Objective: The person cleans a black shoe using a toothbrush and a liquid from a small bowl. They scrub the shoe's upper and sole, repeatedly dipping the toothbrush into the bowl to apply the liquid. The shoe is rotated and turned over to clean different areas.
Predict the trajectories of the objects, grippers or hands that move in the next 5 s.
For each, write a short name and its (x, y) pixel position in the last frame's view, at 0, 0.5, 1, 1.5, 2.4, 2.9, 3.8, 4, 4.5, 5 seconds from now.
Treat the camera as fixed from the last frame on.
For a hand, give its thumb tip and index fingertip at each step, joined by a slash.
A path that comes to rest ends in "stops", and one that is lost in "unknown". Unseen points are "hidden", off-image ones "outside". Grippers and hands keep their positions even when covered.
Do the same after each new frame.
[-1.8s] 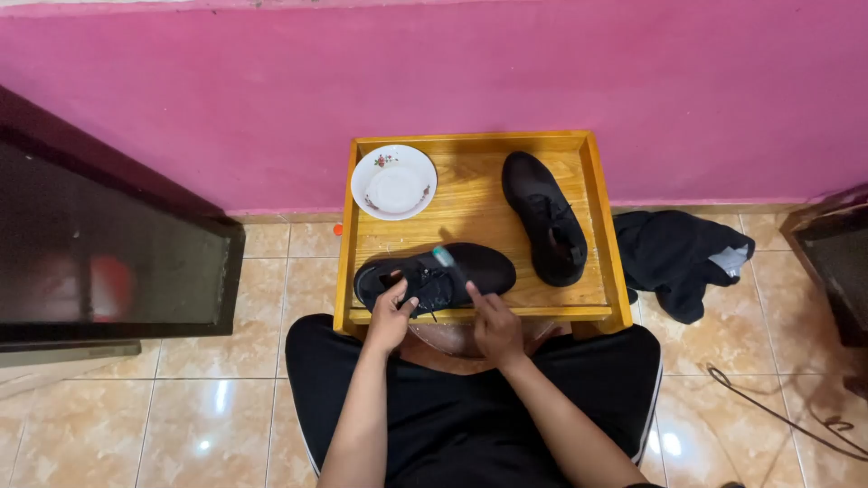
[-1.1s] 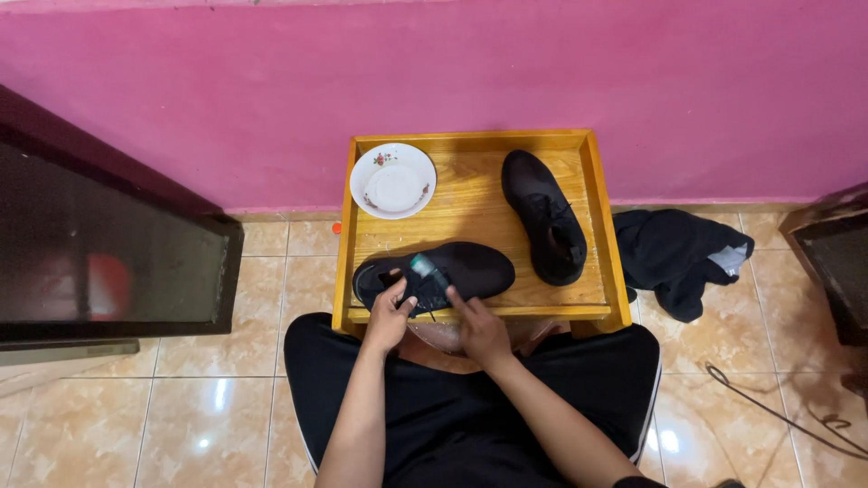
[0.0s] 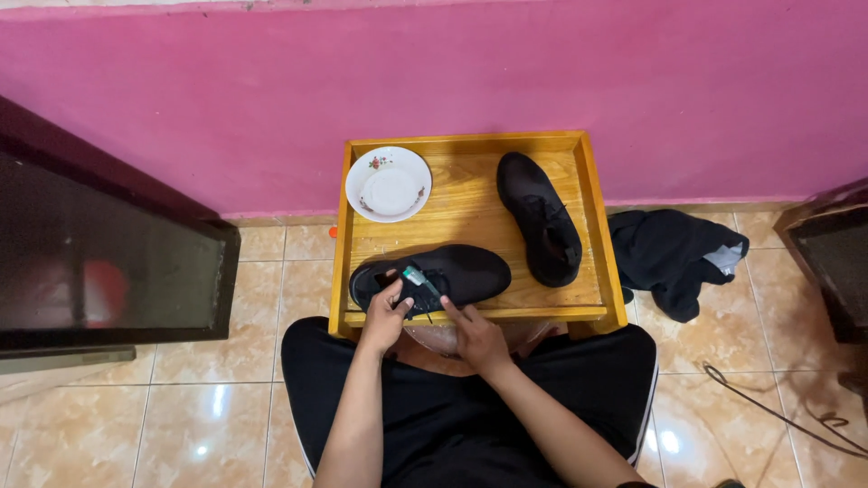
teal and white toothbrush: (433, 290) (438, 288) (447, 272) (441, 280) (444, 284) (444, 295) (452, 295) (441, 302) (458, 258) (444, 258)
right hand: (461, 325)/(440, 301) (462, 322)/(444, 298) (470, 312)/(453, 282) (468, 316)/(447, 289) (471, 318)/(450, 292) (470, 332)/(451, 305) (475, 332)/(456, 307) (467, 335)/(446, 311) (453, 292)/(457, 269) (442, 286)/(437, 279)

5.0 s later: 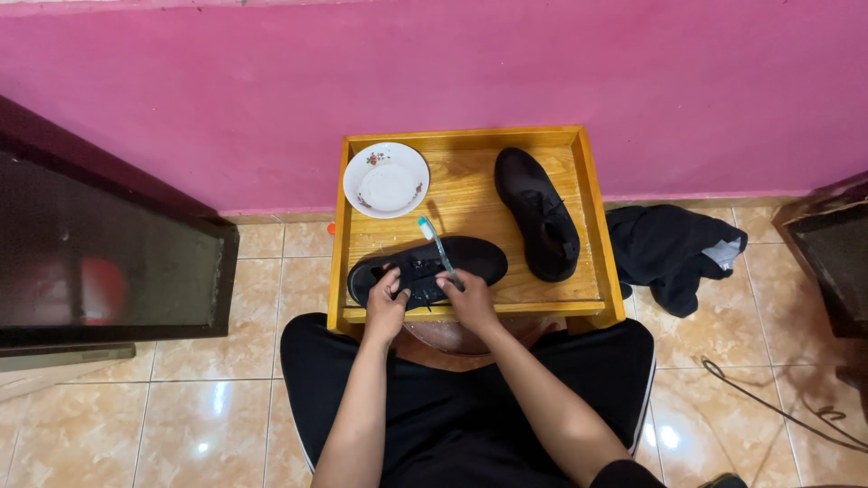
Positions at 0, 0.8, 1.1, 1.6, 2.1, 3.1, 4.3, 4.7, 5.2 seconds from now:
teal and white toothbrush: (442, 253) (456, 289) (445, 295) (455, 291) (449, 288) (461, 320) (459, 299) (482, 289) (430, 192)
left hand: (407, 292)/(399, 267) (410, 282)/(403, 265) (406, 281)/(405, 266) (411, 280)/(402, 268) (410, 278)/(401, 266) (408, 275)/(400, 263) (408, 268)/(404, 265) (414, 279)/(397, 267) (423, 279)/(398, 271)
right hand: (440, 282)/(435, 274) (463, 303)/(457, 291) (462, 310)/(456, 300) (476, 304)/(470, 295) (474, 295)/(464, 287) (478, 322)/(478, 315) (474, 322)/(473, 307) (493, 321)/(491, 297) (445, 210)/(436, 195)

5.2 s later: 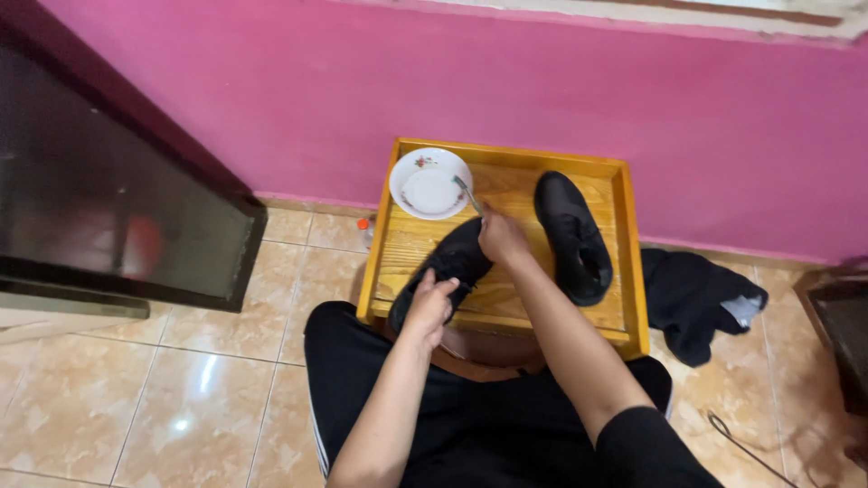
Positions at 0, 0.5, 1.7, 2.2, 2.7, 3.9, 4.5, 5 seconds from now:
black lace-up shoe: (446, 270) (441, 272) (445, 270) (445, 273) (443, 272) (480, 248) (470, 243) (471, 243)
teal and white toothbrush: (473, 201) (460, 197) (467, 208) (459, 175) (461, 195) (510, 306) (498, 309) (500, 305)
left hand: (457, 282)/(430, 272) (459, 276)/(436, 276) (457, 273)/(453, 274) (465, 272)/(459, 275) (456, 269)/(455, 273) (455, 279)/(460, 293) (440, 284)/(454, 296) (434, 291)/(445, 307)
right hand: (485, 220)/(478, 204) (476, 217)/(468, 200) (483, 219)/(471, 207) (476, 205)/(465, 182) (475, 217)/(462, 196) (509, 349)/(516, 317) (504, 355)/(509, 324) (509, 355)/(510, 322)

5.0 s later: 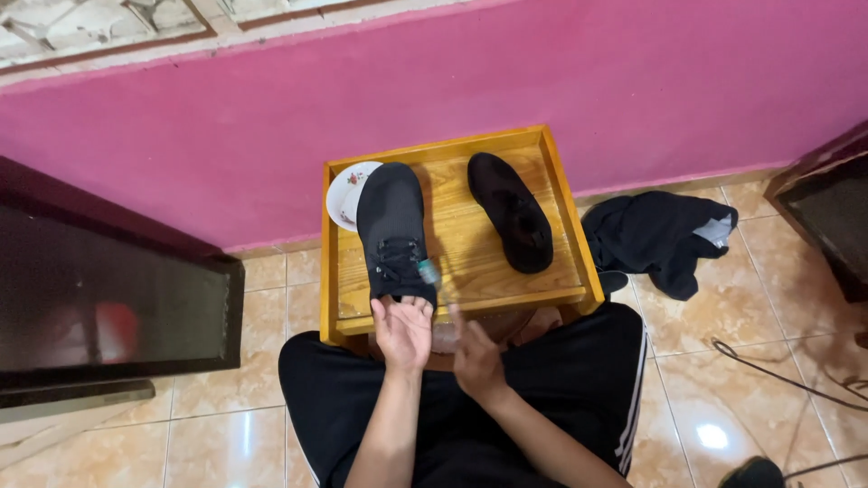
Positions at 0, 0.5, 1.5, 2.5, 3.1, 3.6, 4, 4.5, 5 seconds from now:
teal and white toothbrush: (443, 294) (449, 288) (447, 291) (455, 287) (430, 305) (438, 298) (451, 294) (438, 306) (445, 297)

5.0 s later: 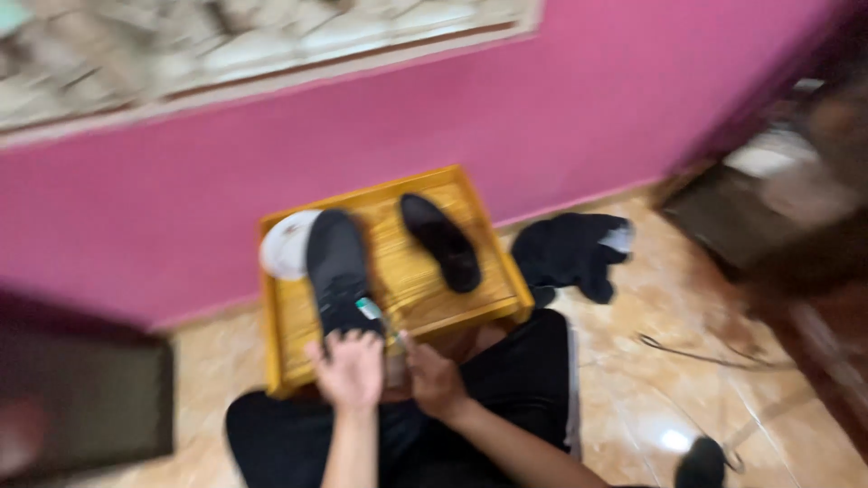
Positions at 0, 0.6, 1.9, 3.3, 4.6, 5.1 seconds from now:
black lace-up shoe: (343, 279) (342, 283) (337, 288) (332, 294) (344, 282) (347, 290)
teal and white toothbrush: (389, 325) (402, 314) (394, 311) (402, 313) (407, 304) (432, 282)
left hand: (309, 344)/(332, 344) (310, 341)/(338, 351) (310, 348)/(333, 342) (299, 346)/(329, 346) (303, 347)/(333, 360) (320, 337)/(351, 305)
right hand: (415, 363)/(402, 336) (422, 351)/(414, 320) (416, 352)/(404, 321) (422, 350)/(411, 320) (428, 337)/(422, 312) (449, 320)/(445, 290)

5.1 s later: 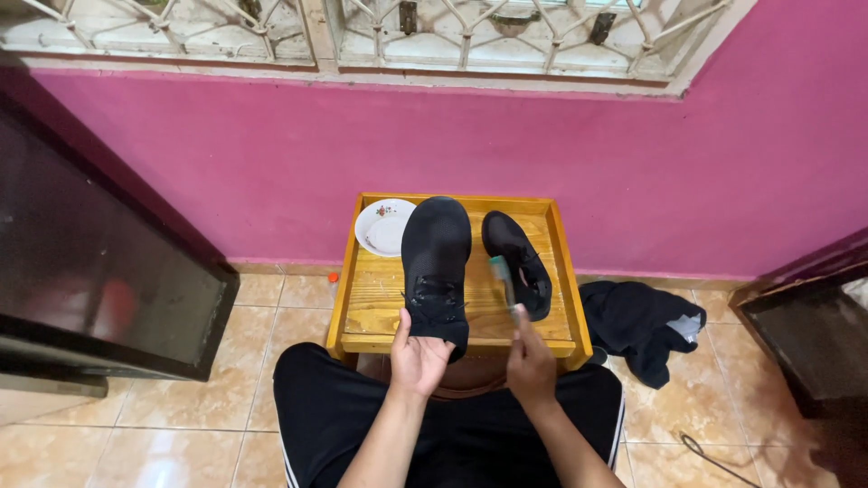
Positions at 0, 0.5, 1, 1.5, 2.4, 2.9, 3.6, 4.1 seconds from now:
black lace-up shoe: (437, 275) (430, 273) (410, 264) (405, 266) (445, 283) (461, 291) (405, 265) (395, 262)
teal and white toothbrush: (511, 294) (476, 330) (441, 335) (492, 309) (483, 286) (490, 268) (478, 304) (454, 323)
left hand: (401, 309)/(434, 290) (403, 305)/(436, 284) (386, 304)/(417, 283) (379, 308)/(412, 284) (433, 361)/(427, 362) (435, 364)/(417, 362) (414, 345)/(415, 338) (404, 341)/(397, 345)
right hand: (517, 335)/(522, 306) (492, 364)/(490, 336) (460, 372)/(457, 344) (497, 352)/(502, 322) (513, 317)/(503, 312) (529, 302)/(505, 282) (485, 350)/(490, 319) (470, 365)/(468, 334)

